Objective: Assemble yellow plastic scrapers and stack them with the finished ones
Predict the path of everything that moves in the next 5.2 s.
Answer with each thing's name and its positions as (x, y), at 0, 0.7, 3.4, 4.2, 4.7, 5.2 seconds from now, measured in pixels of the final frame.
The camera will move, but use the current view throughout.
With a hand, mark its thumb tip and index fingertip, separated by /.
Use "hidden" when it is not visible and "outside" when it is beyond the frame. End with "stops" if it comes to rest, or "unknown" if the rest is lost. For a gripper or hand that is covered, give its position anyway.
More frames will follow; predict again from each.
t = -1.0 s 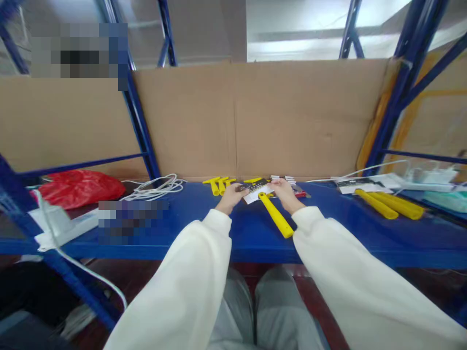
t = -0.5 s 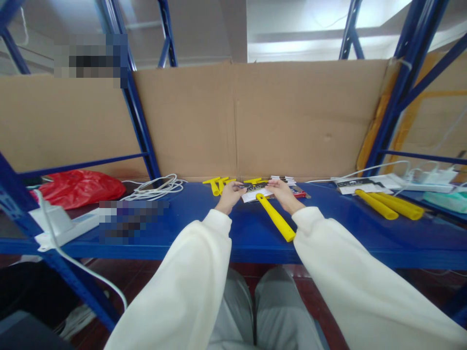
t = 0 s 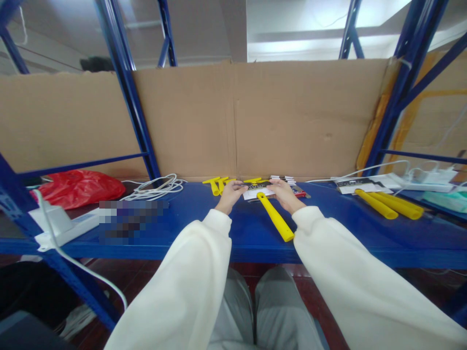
yellow scraper with packaging card: (270, 208) (265, 199) hidden (375, 201) stops
left hand: (248, 187)/(242, 183) (244, 186)/(241, 185) (241, 188)/(244, 187) (228, 192)/(225, 186) (226, 194)/(222, 190) (216, 192)/(215, 186)

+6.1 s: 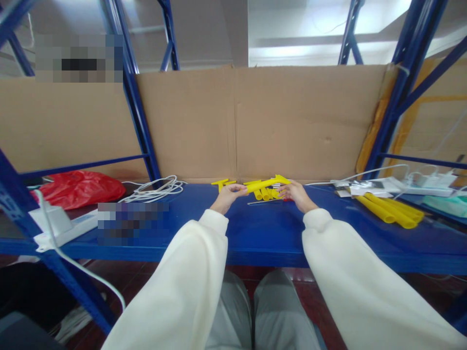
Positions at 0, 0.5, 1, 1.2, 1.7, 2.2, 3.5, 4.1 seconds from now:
yellow plastic scraper handle: (264, 184) (269, 188) (256, 196) (247, 199) (243, 200) stops
red-handled screwdriver: (281, 199) (281, 199) (281, 199) (281, 199) (281, 200) (281, 200) (318, 201) (313, 202)
left hand: (251, 190)/(246, 189) (248, 195)/(246, 193) (250, 201)/(250, 193) (250, 201)/(255, 193) (248, 202)/(251, 194) stops
right hand: (282, 185)/(280, 185) (285, 184)/(285, 185) (269, 194)/(270, 195) (263, 199)/(266, 202) (279, 193)/(275, 196) (284, 200)/(278, 201) (297, 196)/(290, 195) (294, 196)/(286, 197)

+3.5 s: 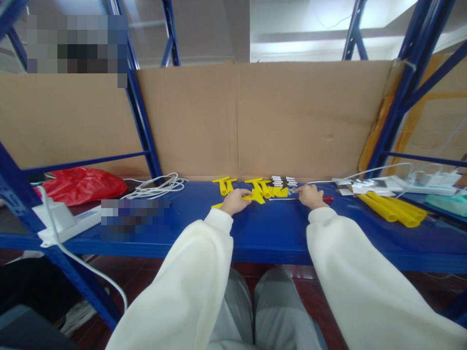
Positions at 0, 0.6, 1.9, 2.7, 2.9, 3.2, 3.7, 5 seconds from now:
metal scraper blade: hidden hidden hidden (284, 179) (265, 190) (263, 194) stops
left hand: (250, 201)/(252, 194) (252, 202)/(253, 195) (252, 202)/(254, 195) (252, 203)/(254, 195) (252, 202)/(256, 194) (252, 202)/(257, 192) (252, 200)/(260, 191) (251, 201)/(264, 196)

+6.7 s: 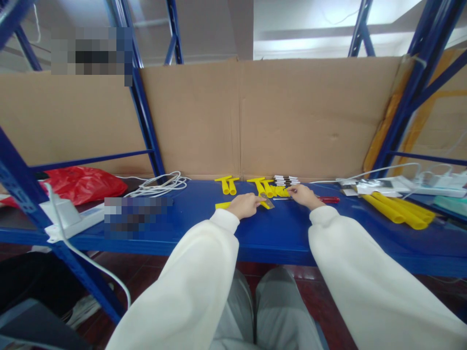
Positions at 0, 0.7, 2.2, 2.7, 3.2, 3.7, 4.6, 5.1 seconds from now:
yellow plastic clamp plate: (282, 193) hidden (279, 192) (289, 183) (282, 195) (278, 194) (271, 198) (269, 204)
right hand: (291, 192)/(285, 192) (276, 192)/(276, 193) (284, 190)/(281, 192) (295, 178)/(294, 173) (275, 192)/(277, 186) (274, 191)/(276, 189) (266, 197)/(277, 196) (266, 200)/(274, 199)

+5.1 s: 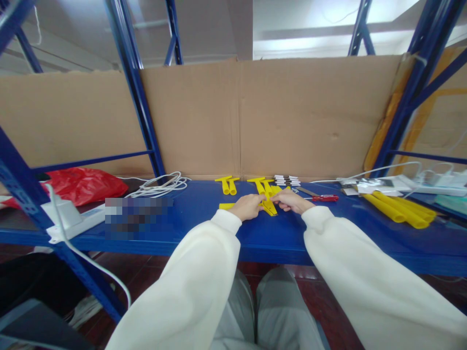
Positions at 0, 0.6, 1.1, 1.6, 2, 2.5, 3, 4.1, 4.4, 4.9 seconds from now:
metal scraper blade: hidden hidden hidden hidden (274, 199) (276, 206) (278, 207) (281, 208) hidden hidden
left hand: (261, 207)/(265, 200) (261, 207)/(267, 206) (262, 200)/(268, 200) (263, 199)/(269, 193) (263, 201)/(268, 195) (264, 206)/(270, 199) (265, 206)/(271, 200) (269, 208)/(276, 202) stops
right hand: (267, 200)/(274, 199) (266, 201)/(274, 200) (268, 190)/(273, 193) (265, 196)/(270, 195) (287, 191)/(286, 193) (304, 192)/(297, 192) (299, 194)/(290, 194) (281, 189)/(280, 192) (273, 194)/(274, 197) (273, 195)/(275, 198)

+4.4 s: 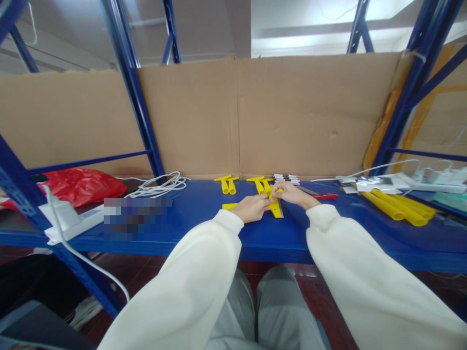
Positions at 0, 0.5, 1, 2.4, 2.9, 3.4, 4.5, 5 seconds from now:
yellow plastic clamp plate: (277, 208) (276, 208) (276, 209) (270, 201) stops
left hand: (268, 207)/(276, 201) (268, 207)/(276, 201) (268, 208)/(276, 202) (261, 203)/(266, 192) (258, 200)/(265, 189) stops
right hand: (272, 193)/(274, 196) (272, 194)/(274, 197) (272, 197)/(275, 196) (266, 198)/(270, 200) (266, 196)/(269, 199) (265, 194)/(269, 200) (265, 197)/(271, 200) (264, 198)/(269, 200)

